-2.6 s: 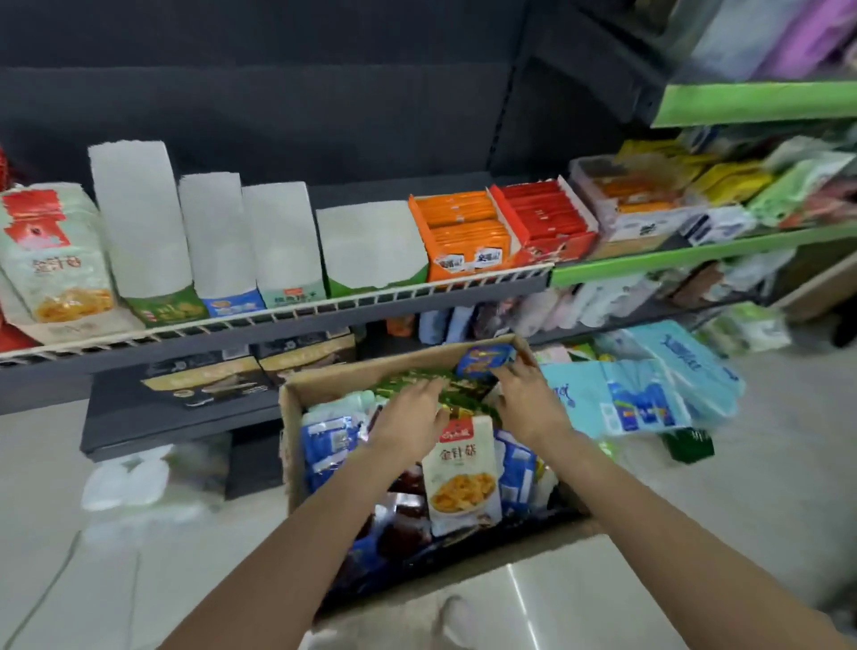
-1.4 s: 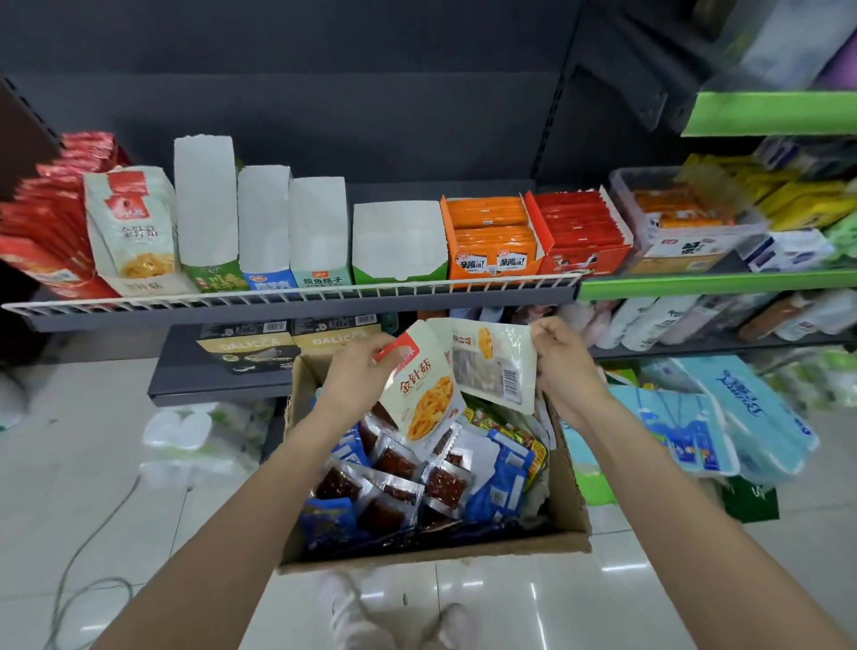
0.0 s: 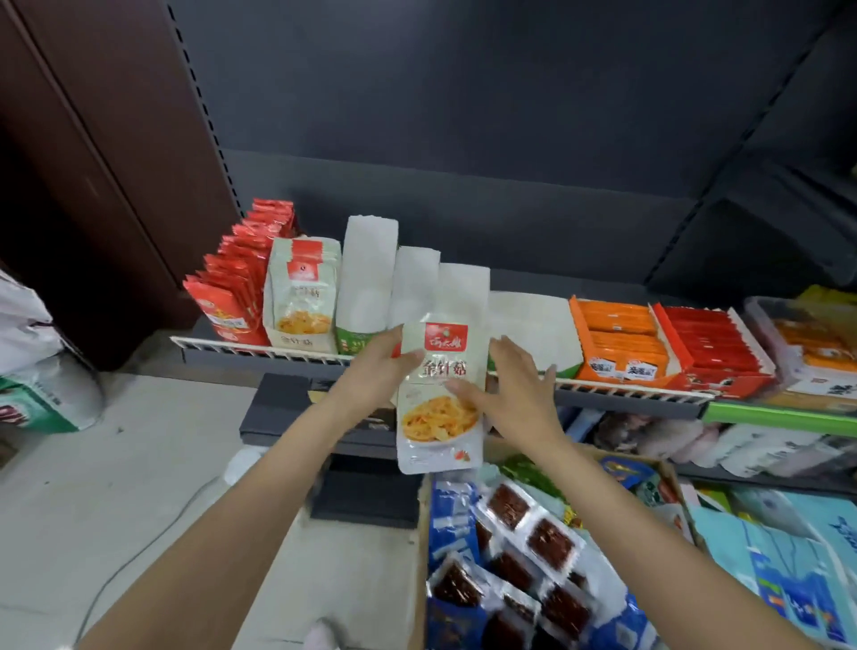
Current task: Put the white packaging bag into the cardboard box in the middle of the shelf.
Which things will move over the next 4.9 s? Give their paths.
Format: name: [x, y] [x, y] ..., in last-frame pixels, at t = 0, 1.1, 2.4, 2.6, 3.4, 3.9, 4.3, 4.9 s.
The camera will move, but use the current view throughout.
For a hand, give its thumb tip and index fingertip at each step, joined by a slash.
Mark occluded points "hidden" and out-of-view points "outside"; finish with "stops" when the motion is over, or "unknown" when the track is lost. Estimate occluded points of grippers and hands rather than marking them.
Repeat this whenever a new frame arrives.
white enoki mushroom snack bag: [441, 398] [286, 259] [303, 298] stops
white enoki mushroom snack bag: hidden hidden hidden hidden hidden [655, 494] [571, 523] [533, 533]
left hand: [426, 345]/[438, 335] [276, 236]/[279, 240] [506, 415]/[512, 402] [572, 505]/[564, 472] [541, 552]/[547, 502] [718, 508]/[676, 503] [554, 519]/[558, 503] [530, 496]/[525, 483]
right hand: [447, 376]/[468, 340] [293, 259]/[298, 247] [542, 440]/[533, 426] [624, 514]/[613, 497] [644, 511]/[627, 505] [675, 475]/[675, 476] [643, 519]/[629, 504] [651, 519]/[636, 509]

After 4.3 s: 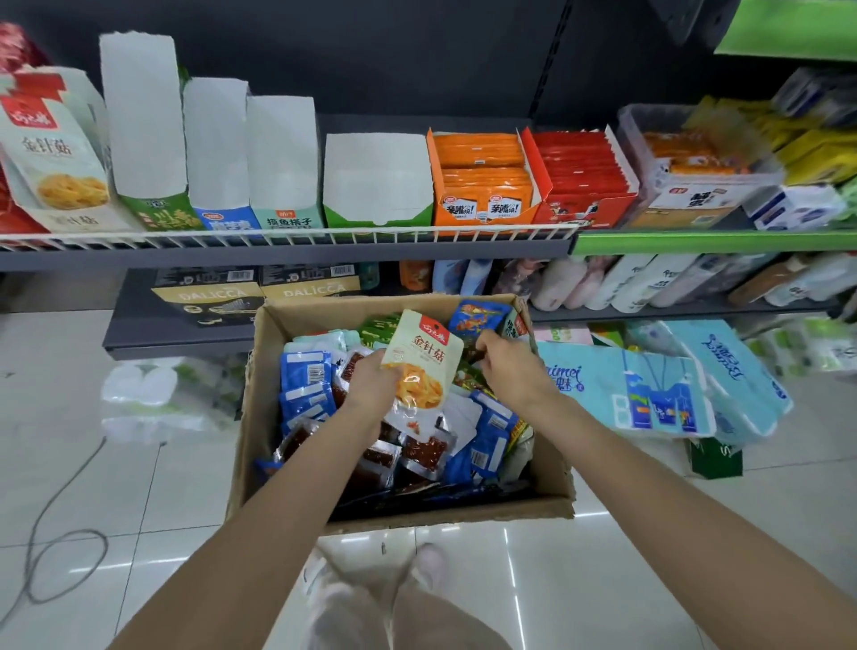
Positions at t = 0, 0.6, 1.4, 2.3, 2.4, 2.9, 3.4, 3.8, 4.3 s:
white enoki mushroom snack bag: [419, 371] [371, 384] [365, 308] [113, 200] [74, 168] [81, 161] [92, 184] [29, 173] [50, 172]
left hand: [399, 370]/[408, 355] [358, 350]/[359, 339] [302, 252]/[361, 270] outside outside outside outside [24, 148]/[39, 132] [346, 302]/[358, 295]
right hand: [489, 356]/[480, 344] [498, 354]/[489, 349] [383, 314]/[370, 299] [69, 195]/[75, 174] [23, 160]/[36, 142] [38, 157]/[59, 149] [36, 132]/[48, 120] [93, 136]/[85, 122] [422, 330]/[418, 327]

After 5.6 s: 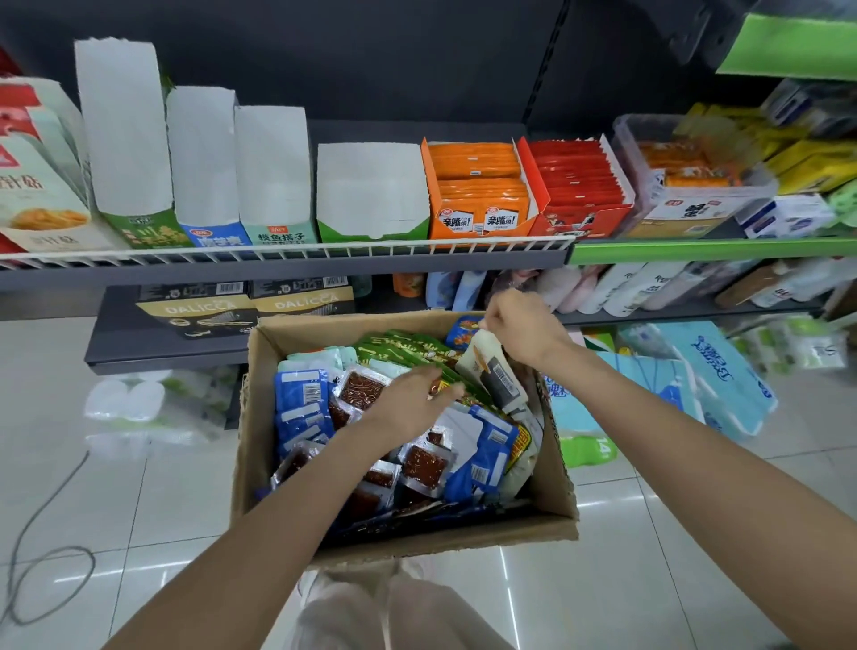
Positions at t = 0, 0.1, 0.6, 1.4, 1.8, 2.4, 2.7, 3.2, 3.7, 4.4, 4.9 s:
white enoki mushroom snack bag: [493, 371] [482, 369] [414, 388] [189, 247] outside outside outside [17, 190] [8, 188] stops
left hand: [461, 380]/[443, 363] [459, 325]/[474, 362] [379, 376]/[384, 365] [134, 258]/[132, 225] outside outside outside outside outside [333, 324]/[340, 311] [396, 425]/[407, 369]
right hand: [490, 317]/[498, 331] [479, 319]/[477, 335] [431, 382]/[459, 350] [178, 238]/[184, 212] outside outside outside [24, 189]/[48, 173] outside/[10, 134] [397, 331]/[391, 326] [494, 378]/[478, 371]

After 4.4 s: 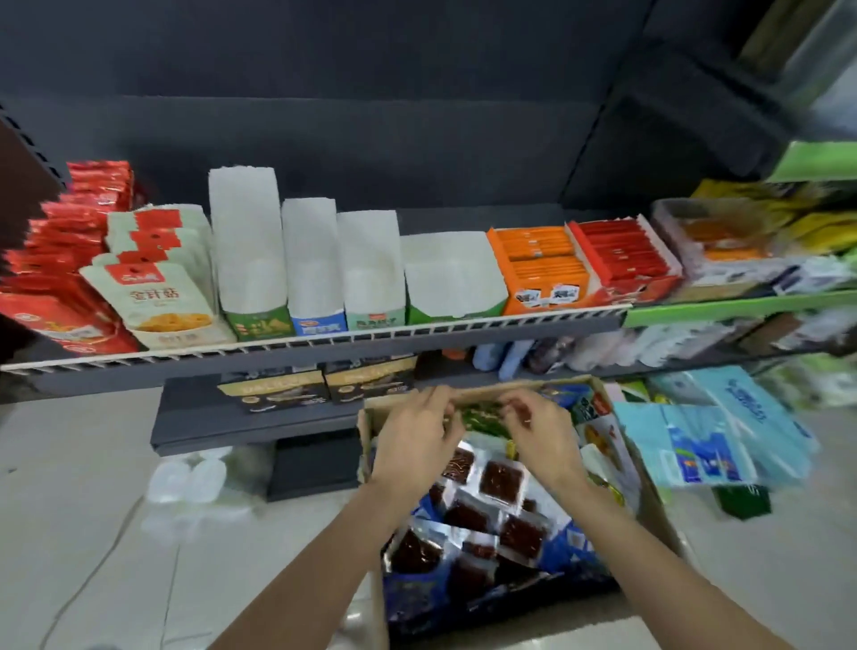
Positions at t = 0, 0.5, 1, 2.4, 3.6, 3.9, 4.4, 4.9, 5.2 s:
white enoki mushroom snack bag: hidden hidden [598, 455] [421, 361] [180, 274] [190, 286] [185, 285] [185, 295] [184, 294]
left hand: [456, 406]/[457, 393] [495, 495]/[497, 439] [500, 484]/[494, 441] [426, 334]/[449, 348] [88, 236]/[92, 222] [101, 247]/[115, 244] [85, 243]/[84, 236] [84, 256]/[86, 252] [81, 254]/[87, 254]
right hand: [506, 407]/[498, 402] [583, 443]/[562, 436] [600, 410]/[600, 416] [453, 328]/[429, 343] [161, 286]/[179, 271] [171, 293]/[192, 274] [183, 289]/[196, 267] [182, 302]/[195, 289] [181, 295]/[197, 280]

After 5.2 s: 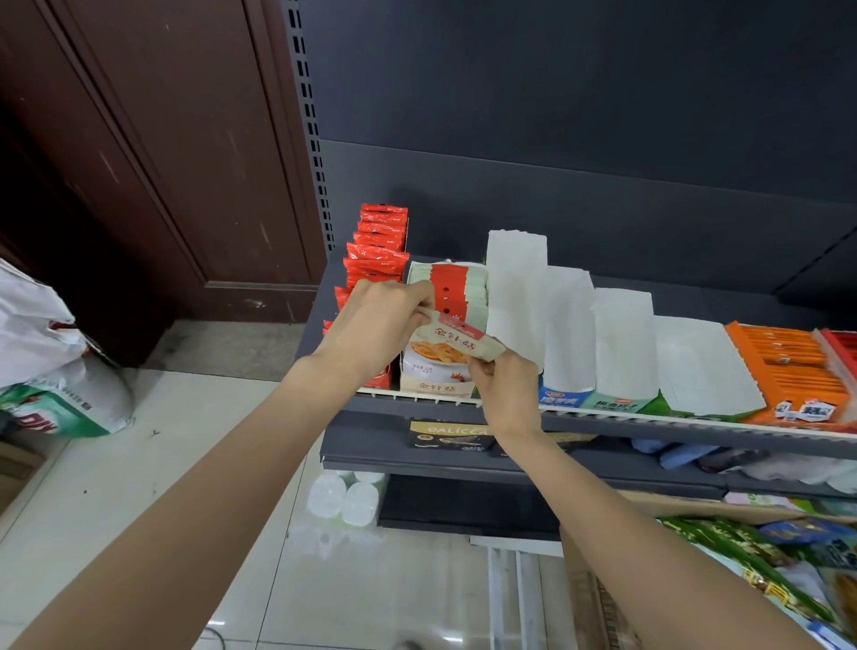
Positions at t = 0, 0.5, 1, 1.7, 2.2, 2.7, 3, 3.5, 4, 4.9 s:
left hand: [425, 310]/[426, 310] [418, 294]/[422, 283] [390, 308]/[416, 294] [443, 314]/[439, 320] [474, 357]/[483, 323] [760, 579]/[744, 545] outside/[760, 589] outside/[796, 605] outside/[789, 620] [801, 592]/[780, 577]
right hand: [471, 353]/[476, 338] [432, 381]/[433, 369] [486, 359]/[495, 350] [473, 337]/[471, 329] [527, 354]/[521, 330] [821, 587]/[796, 564] [825, 637]/[806, 578] [842, 644]/[815, 627] [853, 607]/[827, 589] outside

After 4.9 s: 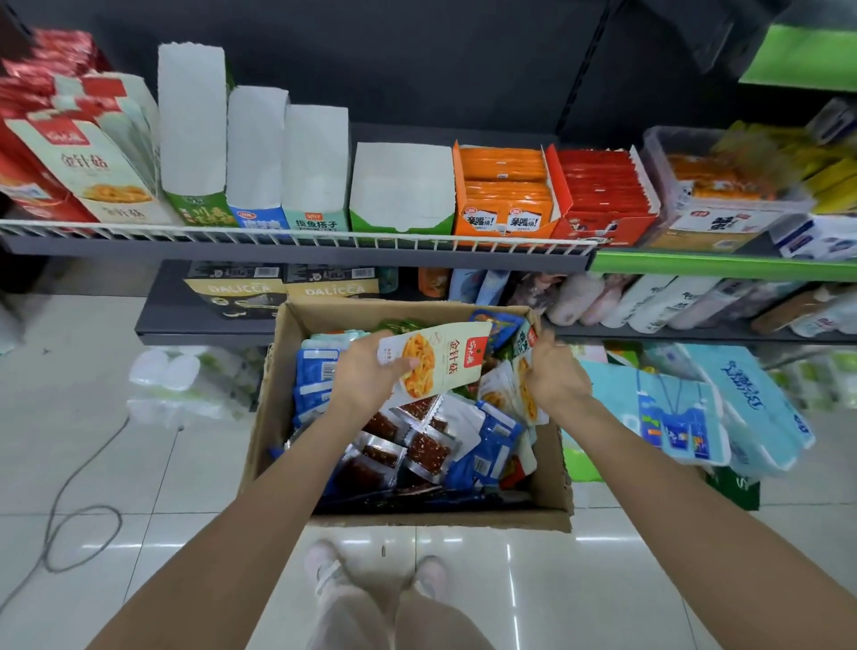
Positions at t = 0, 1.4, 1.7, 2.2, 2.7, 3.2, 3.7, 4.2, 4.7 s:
white enoki mushroom snack bag: [434, 358] [178, 141] [79, 75] outside [61, 109] [56, 104] [96, 119] [89, 122] [89, 122]
left hand: [415, 353]/[409, 347] [134, 173]/[116, 141] [24, 82]/[25, 54] [47, 130]/[74, 120] [52, 153]/[81, 134] [43, 142]/[75, 131] [35, 115]/[61, 101] [216, 223]/[236, 231] [416, 398]/[417, 348]
right hand: [540, 366]/[546, 338] [147, 179]/[181, 162] [81, 111]/[79, 85] [62, 28]/[63, 9] [88, 127]/[94, 126] [41, 87]/[46, 63] [113, 125]/[112, 125] [275, 234]/[256, 221] [495, 389]/[489, 370]

